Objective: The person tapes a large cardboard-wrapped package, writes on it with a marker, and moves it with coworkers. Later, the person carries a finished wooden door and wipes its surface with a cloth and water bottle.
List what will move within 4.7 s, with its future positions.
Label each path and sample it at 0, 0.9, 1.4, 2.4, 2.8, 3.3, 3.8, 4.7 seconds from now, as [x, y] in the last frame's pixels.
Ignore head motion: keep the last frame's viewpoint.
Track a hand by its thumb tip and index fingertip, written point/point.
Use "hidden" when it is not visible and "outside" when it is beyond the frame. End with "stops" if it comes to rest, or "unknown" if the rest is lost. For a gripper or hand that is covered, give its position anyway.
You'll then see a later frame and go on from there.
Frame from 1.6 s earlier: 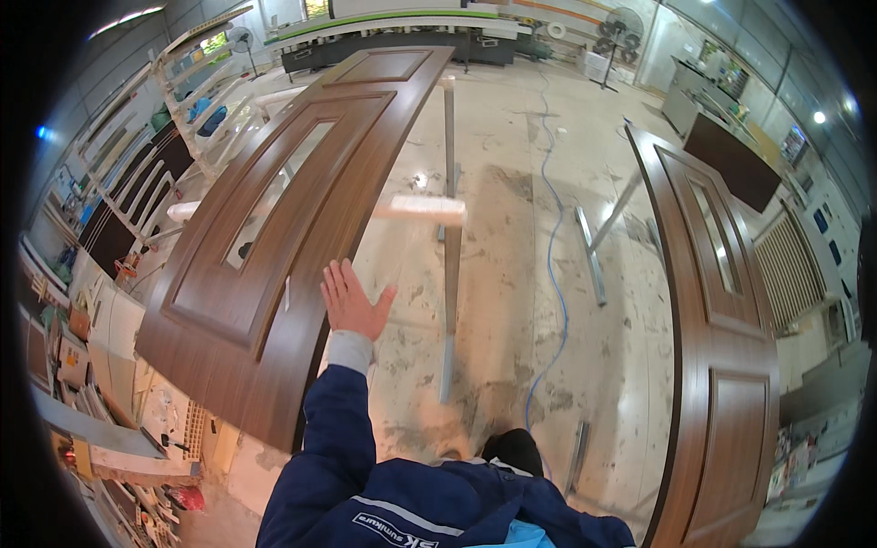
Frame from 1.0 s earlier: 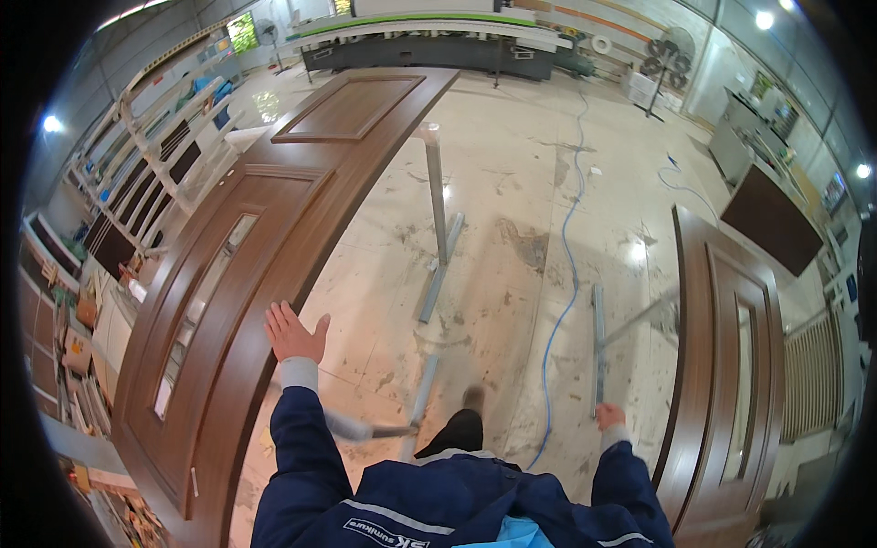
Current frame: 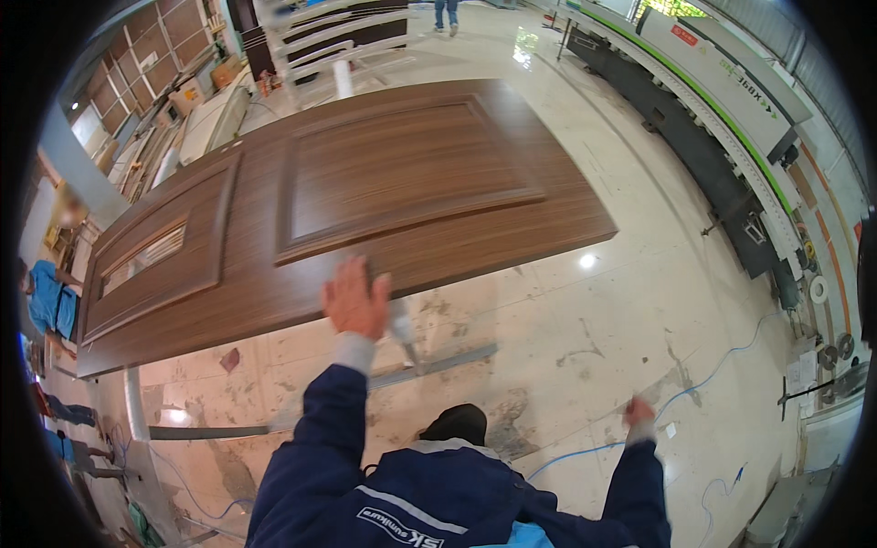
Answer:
brown wooden door with narrow window: [281, 199] [281, 199] [325, 167] [335, 149] [336, 154] [322, 213] [184, 486] [97, 487]
left hand: [381, 282]/[361, 261] [553, 257]/[525, 268] [588, 258]/[574, 258] [594, 274]/[574, 277] [588, 270]/[571, 276] [611, 420]/[583, 416] outside outside
right hand: [626, 404]/[626, 408] [530, 130]/[515, 143] [480, 83]/[468, 96] [458, 87]/[454, 103] [461, 86]/[459, 102] [502, 106]/[492, 120] [476, 176]/[464, 189] [181, 432]/[199, 425]

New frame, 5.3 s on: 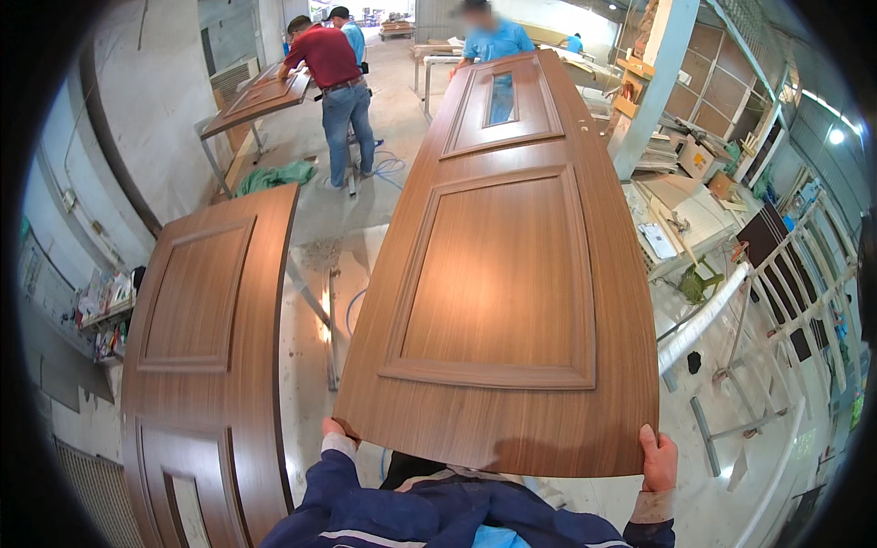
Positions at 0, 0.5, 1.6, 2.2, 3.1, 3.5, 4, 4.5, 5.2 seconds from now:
brown wooden door with narrow window: [504, 185] [483, 143] [486, 95] [487, 75] [488, 61] [486, 57] [486, 54] [480, 50] [465, 49]
left hand: [331, 416]/[343, 409] [332, 319]/[345, 319] [362, 194]/[371, 199] [380, 140]/[387, 145] [405, 110]/[410, 115] [415, 95]/[419, 99] [425, 84]/[427, 88] [436, 81]/[438, 84] [438, 77]/[440, 81]
right hand: [647, 428]/[639, 441] [596, 293]/[583, 310] [539, 156]/[534, 173] [527, 114]/[525, 127] [527, 88]/[525, 99] [527, 81]/[526, 90] [524, 71]/[522, 79] [529, 73]/[528, 81] [521, 71]/[518, 77]

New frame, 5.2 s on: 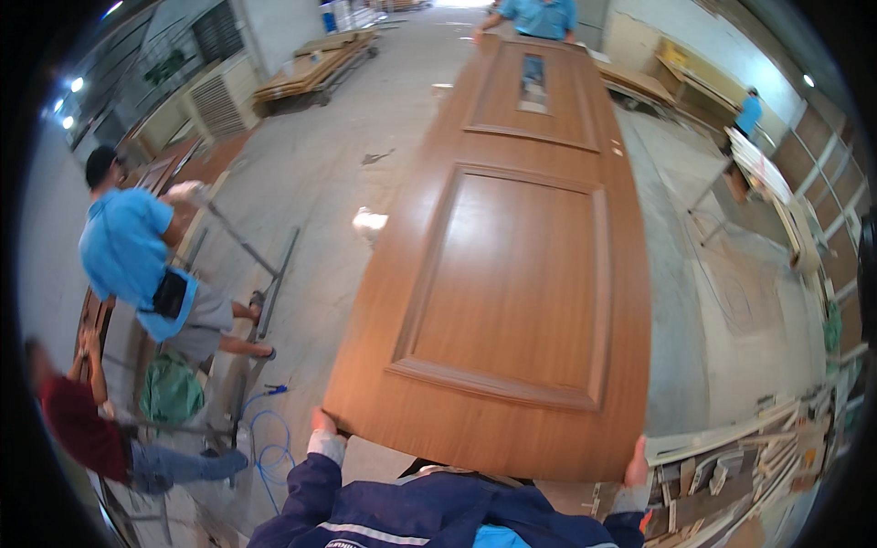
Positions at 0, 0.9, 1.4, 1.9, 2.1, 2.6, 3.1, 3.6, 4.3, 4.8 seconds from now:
brown wooden door with narrow window: [528, 181] [553, 178] [551, 178] [556, 187] [590, 198] [566, 224] [564, 220] [295, 495] stops
left hand: [320, 405]/[339, 399] [327, 408]/[341, 405] [325, 408]/[338, 404] [330, 408]/[342, 404] [332, 399]/[342, 397] [335, 374]/[341, 377] [335, 387]/[355, 398] [392, 516]/[387, 512] outside outside
right hand: [646, 439]/[627, 434] [637, 415]/[625, 428] [637, 414]/[620, 429] [637, 410]/[624, 421] [631, 406]/[616, 409] [539, 518]/[524, 526] [546, 523]/[541, 528] [557, 457]/[562, 463] [402, 480]/[411, 474] [352, 492]/[363, 484]

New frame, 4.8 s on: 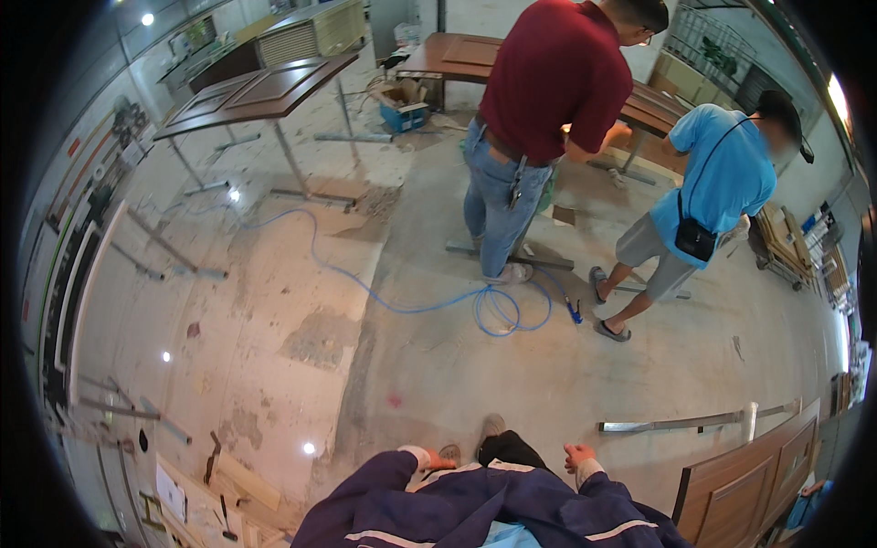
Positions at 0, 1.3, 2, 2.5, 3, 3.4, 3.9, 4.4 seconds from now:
left hand: [446, 468]/[434, 465] [313, 266]/[312, 266] [331, 128]/[330, 131] [351, 47]/[345, 50] [336, 65]/[325, 61] stops
right hand: [564, 446]/[566, 451] [397, 195]/[401, 203] [359, 92]/[360, 98] [422, 104]/[421, 104] [417, 55]/[420, 58] [415, 32]/[418, 31] stops

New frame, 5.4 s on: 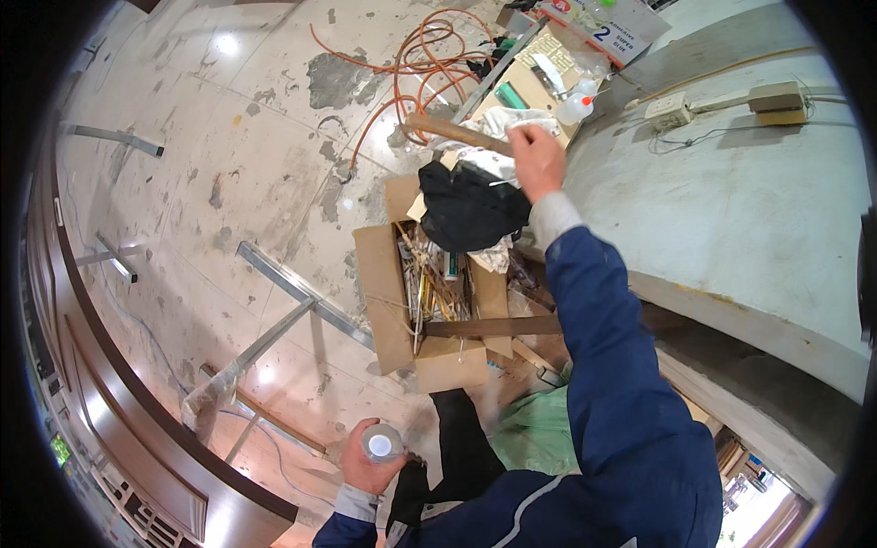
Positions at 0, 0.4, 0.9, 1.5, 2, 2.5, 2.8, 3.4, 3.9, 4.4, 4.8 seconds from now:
clear plastic water bottle: [381, 444] [384, 465] [388, 482] outside outside outside outside outside outside outside outside
black cloth: [470, 207] [466, 204] [541, 227] [299, 535] [265, 528] outside outside outside outside outside outside
left hand: [405, 452]/[376, 422] [399, 478]/[375, 452] [392, 512]/[364, 489] outside outside outside outside outside outside outside outside
right hand: [499, 134]/[506, 144] [482, 197]/[490, 198] [490, 212]/[496, 175] [298, 545]/[292, 532] [278, 538]/[270, 528] outside outside outside outside outside outside

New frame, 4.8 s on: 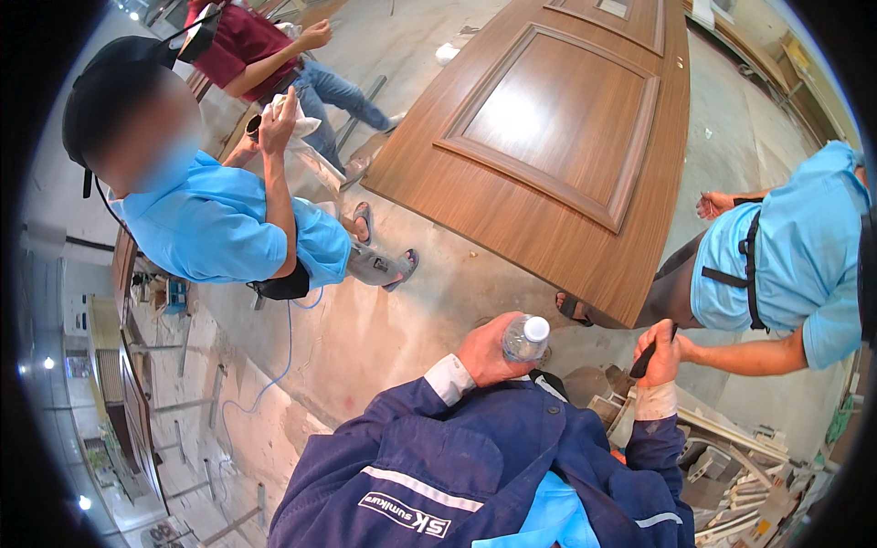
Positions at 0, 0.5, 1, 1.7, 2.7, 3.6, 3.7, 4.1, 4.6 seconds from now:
clear plastic water bottle: [523, 340] [604, 253] [629, 224] [642, 224] [688, 119] [667, 60] [663, 56] [653, 49] [580, 30]
black cloth: [647, 356] [670, 260] [682, 207] [684, 204] [710, 123] [681, 65] [677, 59] [666, 45] [605, 31]
left hand: [533, 362]/[530, 321] [612, 285]/[609, 239] [640, 237]/[622, 211] [657, 234]/[634, 215] [700, 124]/[679, 120] [678, 61]/[659, 65] [675, 56]/[657, 61] [664, 49]/[646, 52] [588, 27]/[566, 31]
right hand: [670, 317]/[653, 337] [680, 225]/[673, 226] [684, 186]/[676, 188] [690, 179]/[678, 186] [712, 111]/[705, 112] [677, 55]/[670, 61] [673, 50]/[666, 56] [655, 37]/[652, 41] [602, 25]/[602, 25]

